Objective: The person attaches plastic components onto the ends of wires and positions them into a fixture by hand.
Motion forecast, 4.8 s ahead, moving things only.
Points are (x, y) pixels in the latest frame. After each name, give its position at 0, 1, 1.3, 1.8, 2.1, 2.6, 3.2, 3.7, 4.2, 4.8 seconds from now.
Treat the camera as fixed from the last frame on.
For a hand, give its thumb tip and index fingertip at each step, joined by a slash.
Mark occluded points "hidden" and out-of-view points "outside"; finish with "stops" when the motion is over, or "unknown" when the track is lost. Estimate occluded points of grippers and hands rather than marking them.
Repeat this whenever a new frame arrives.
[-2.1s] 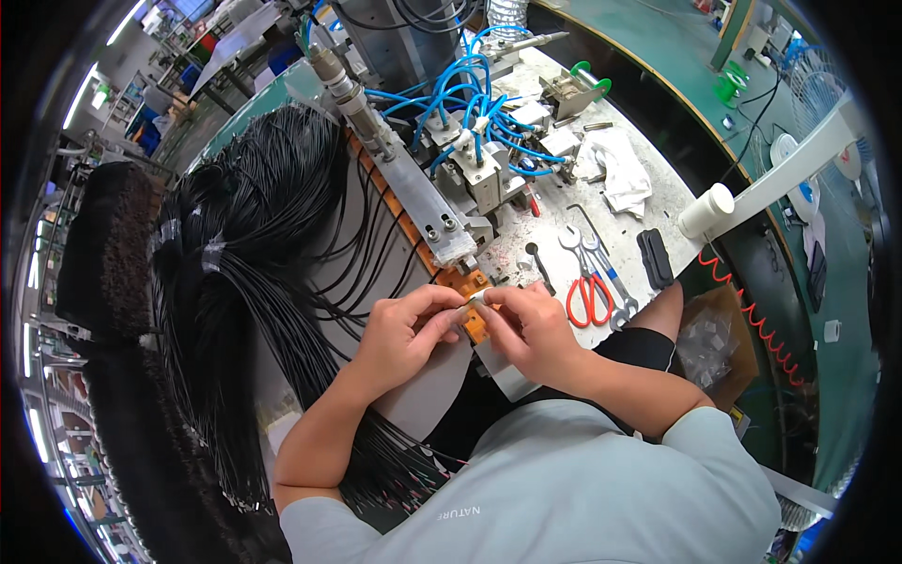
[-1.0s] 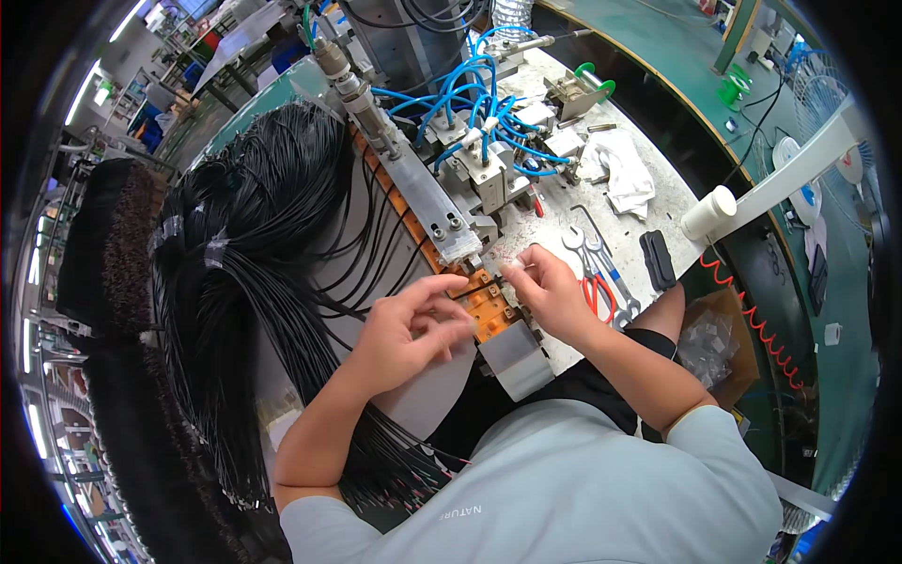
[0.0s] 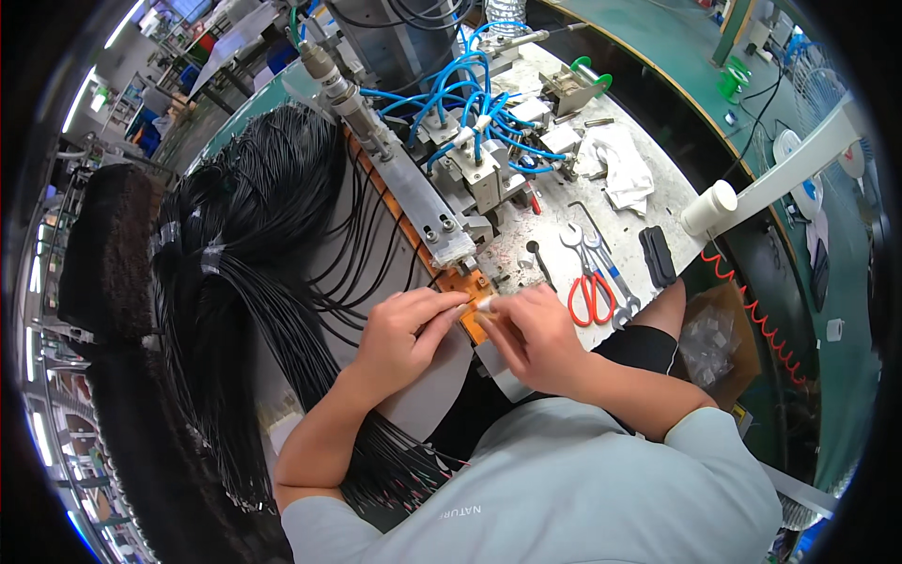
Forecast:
black cable: (469, 303) (467, 326) (471, 292) (468, 295) (417, 286) stops
black cable with metal plug: hidden hidden hidden hidden hidden hidden (296, 144) (375, 318) (389, 286) (385, 281)
left hand: (453, 316)/(463, 297) (458, 329)/(468, 321) (446, 313)/(450, 304) (431, 321)/(433, 318) (328, 239)/(325, 229) (314, 147)/(317, 125) (290, 142)/(287, 141) (364, 297)/(375, 288) (405, 294)/(408, 253) (402, 298)/(398, 254)
right hand: (488, 328)/(496, 321) (478, 320)/(485, 312) (506, 267)/(514, 276) (495, 267)/(501, 278) (510, 278)/(518, 279) (460, 387)/(465, 376) (461, 384)/(467, 380) (464, 390)/(469, 384) (469, 368)/(472, 353) (472, 381)/(468, 365)

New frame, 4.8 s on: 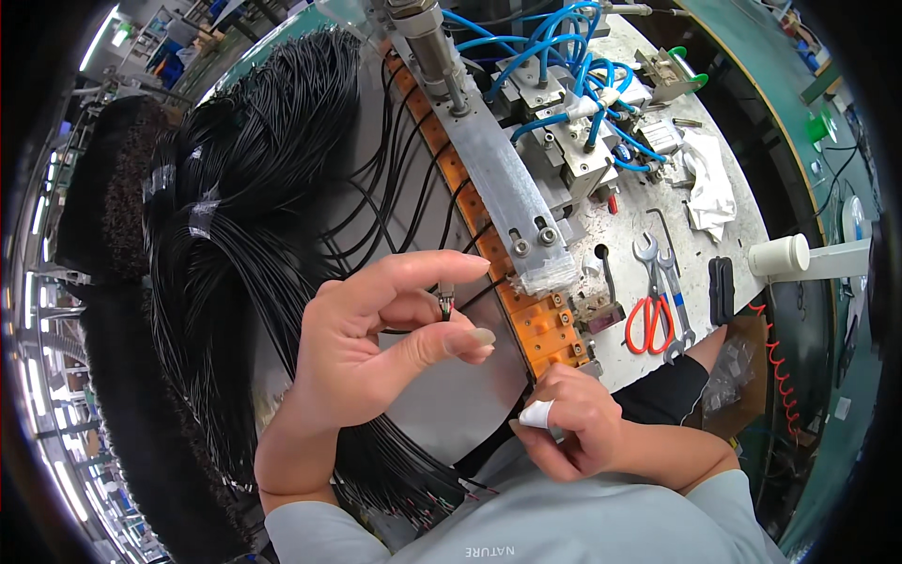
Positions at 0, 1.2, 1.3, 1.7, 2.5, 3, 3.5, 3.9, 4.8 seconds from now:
handful of black cables: hidden (324, 355) (318, 344) (341, 365) (503, 323) (499, 323) (496, 318) (502, 328) (507, 348)
black cable: hidden hidden hidden hidden hidden hidden (528, 319) (533, 337) (538, 302)
left hand: (468, 332)/(469, 263) (324, 360)/(351, 342) (305, 350)/(332, 332) (329, 346)/(330, 350) (530, 338)/(533, 329) (518, 330)/(521, 314) (517, 336)/(519, 323) (527, 348)/(525, 340) (513, 351)/(517, 327)
right hand: (523, 419)/(531, 415) (543, 425)/(548, 432) (550, 421)/(561, 425) (680, 559)/(735, 546) (572, 351)/(582, 346) (550, 339)/(554, 332) (546, 338)/(548, 329) (551, 346)/(553, 344) (560, 270)/(565, 285)

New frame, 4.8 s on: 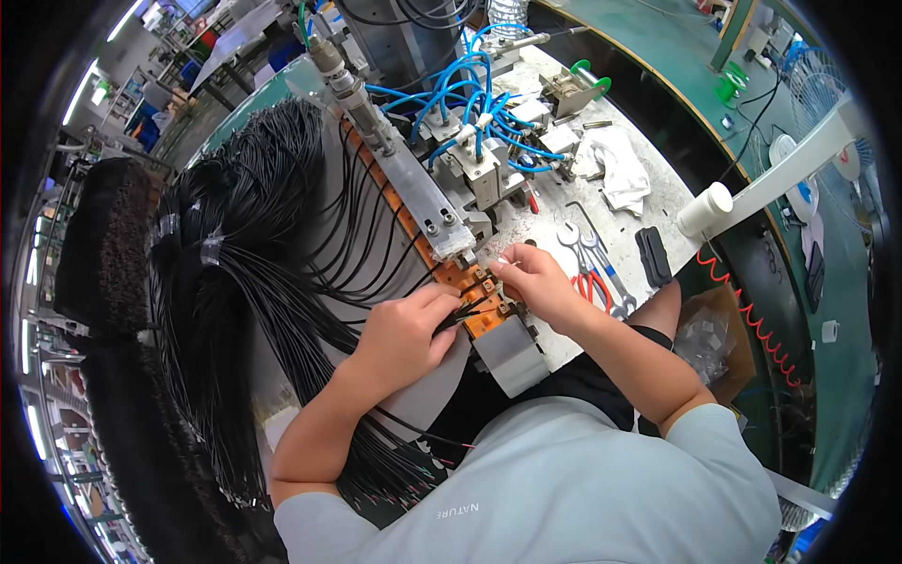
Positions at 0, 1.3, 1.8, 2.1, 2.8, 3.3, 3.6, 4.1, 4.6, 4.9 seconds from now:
handful of black cables: (448, 321) (433, 304) (424, 297) (424, 300) (440, 326) (427, 304) (428, 306) (427, 307) (417, 303) (440, 335)
black cable: (472, 286) (405, 255) (405, 255) hidden hidden hidden hidden hidden hidden hidden
black cable: hidden (461, 303) (456, 304) (461, 282) (473, 286) (409, 255) (409, 255) (409, 255) hidden hidden
left hand: (456, 326)/(455, 305) (449, 318)/(448, 309) (449, 316)/(451, 309) (448, 311)/(444, 293) (457, 320)/(460, 304) (453, 309)/(459, 299) (454, 314)/(458, 299) (451, 318)/(454, 312) (448, 314)/(449, 303) (458, 344)/(457, 333)
right hand: (489, 261)/(498, 275) (474, 318)/(476, 304) (468, 319)/(477, 301) (483, 278)/(496, 267) (492, 263)/(497, 272) (478, 313)/(483, 300) (478, 314)/(477, 302) (476, 314)/(476, 306) (468, 298)/(481, 286) (494, 267)/(501, 273)

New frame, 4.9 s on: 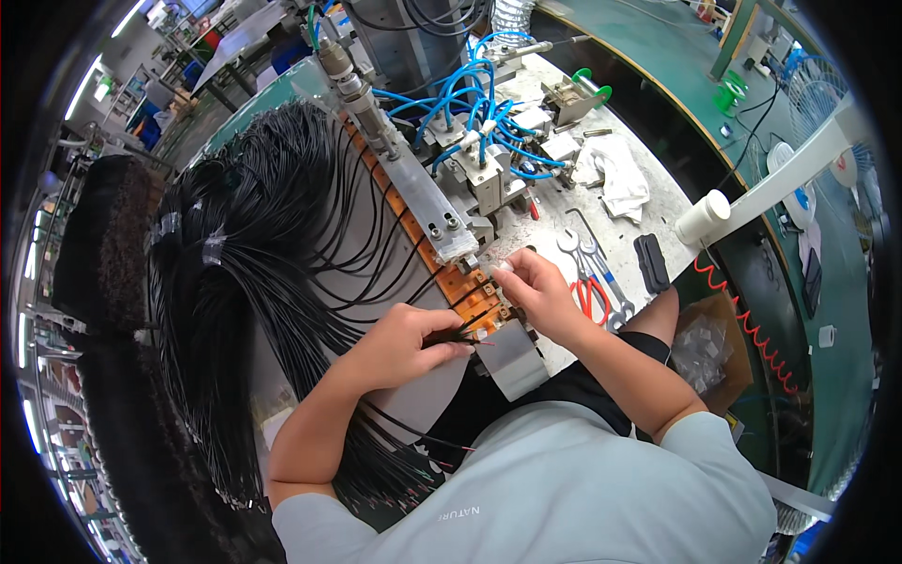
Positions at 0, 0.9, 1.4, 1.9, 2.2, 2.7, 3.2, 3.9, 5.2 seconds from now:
handful of black cables: (443, 337) (428, 309) (423, 305) (424, 308) (425, 308) (426, 305) (396, 320) (450, 326) (425, 302)
black cable: (469, 293) (409, 261) hidden hidden hidden hidden hidden hidden hidden
black cable: hidden (460, 310) (458, 305) (459, 301) (457, 301) (457, 309) (456, 295) (474, 289) (415, 255)
left hand: (460, 346)/(459, 336) (447, 323)/(446, 306) (449, 318)/(452, 303) (444, 316)/(451, 297) (448, 317)/(450, 295) (452, 318)/(457, 305) (423, 302)/(427, 287) (456, 331)/(459, 313) (443, 313)/(446, 300)
right hand: (496, 272)/(503, 278) (474, 312)/(475, 304) (480, 308)/(477, 300) (476, 311)/(476, 303) (474, 312)/(475, 302) (472, 327)/(478, 310) (481, 311)/(490, 305) (494, 271)/(502, 278) (471, 313)/(469, 306)

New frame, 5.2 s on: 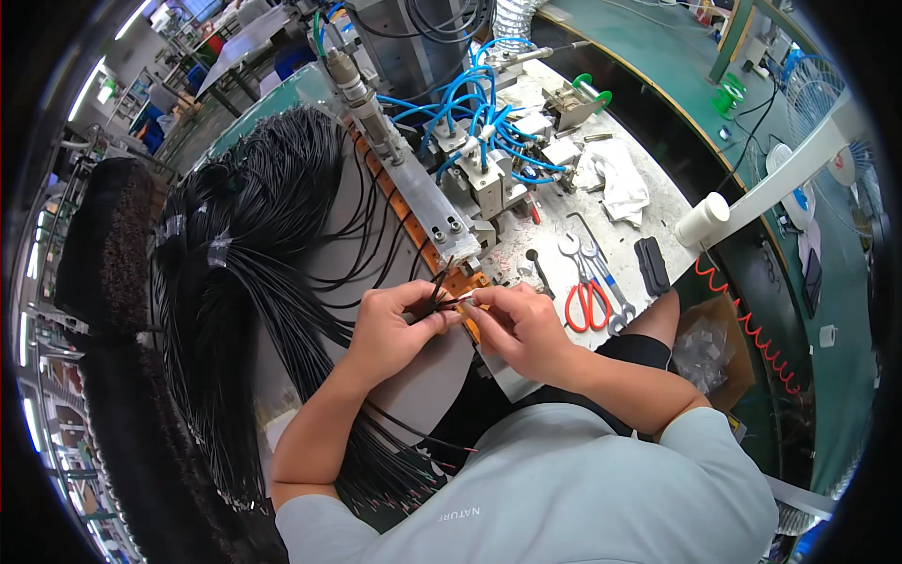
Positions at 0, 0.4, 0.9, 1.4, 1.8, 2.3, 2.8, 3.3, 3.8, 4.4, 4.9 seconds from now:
handful of black cables: (427, 306) (430, 311) (430, 309) (429, 309) (424, 306) (425, 307) (424, 307) (441, 331) (440, 322) (433, 312) (433, 312)
black cable: (455, 302) (461, 310) (462, 305) (461, 307) (457, 302) (456, 305) (452, 310) (470, 295) (473, 293) (414, 260) hidden
left hand: (446, 316)/(448, 304) (448, 319)/(450, 309) (451, 319)/(451, 312) (452, 324)/(452, 314) (449, 319)/(449, 309) (449, 321)/(447, 312) (453, 321)/(453, 313) (460, 344)/(468, 333) (458, 320)/(459, 306) (461, 317)/(464, 304) (456, 324)/(456, 309)
right hand: (473, 316)/(471, 310) (474, 319)/(474, 312) (475, 319)/(475, 315) (473, 322)/(477, 315) (470, 318)/(474, 309) (471, 318)/(473, 309) (473, 312)/(478, 305) (496, 276)/(505, 283) (496, 273)/(502, 283) (484, 313)/(488, 303) (477, 321)/(478, 311)

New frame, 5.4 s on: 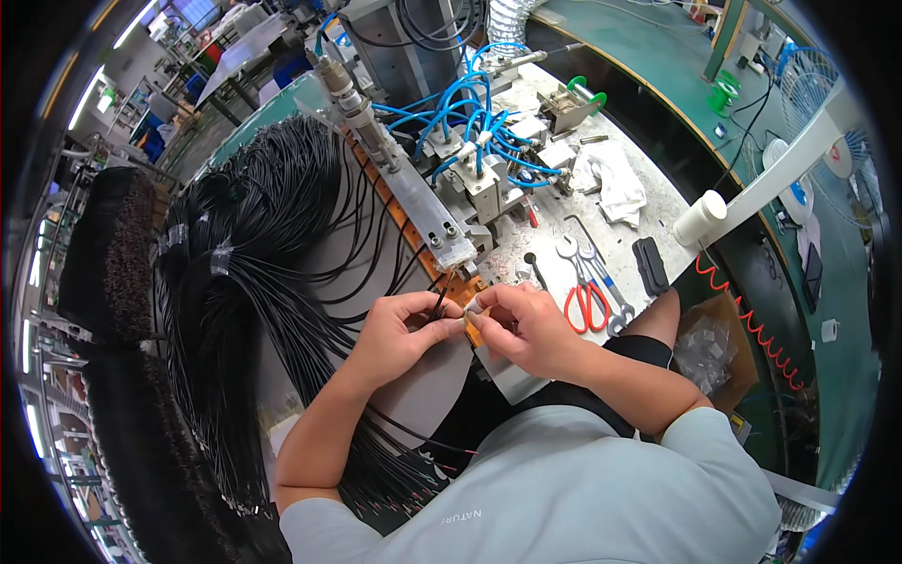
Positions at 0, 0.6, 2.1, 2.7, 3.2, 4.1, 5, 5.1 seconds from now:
black cable: (464, 316) (475, 293) (468, 294) (413, 267) hidden hidden hidden hidden
left hand: (458, 326)/(459, 318) (456, 319)/(455, 308) (439, 322)/(443, 307) (455, 316)/(458, 304) (457, 323)/(454, 304) (454, 325)/(450, 310) (455, 321)/(460, 307) (436, 311)/(442, 297)
right hand: (477, 327)/(479, 317) (495, 276)/(506, 278) (493, 280)/(499, 287) (499, 330)/(504, 325) (475, 324)/(476, 314) (468, 325)/(469, 316) (468, 307)/(482, 293) (481, 293)/(496, 283)

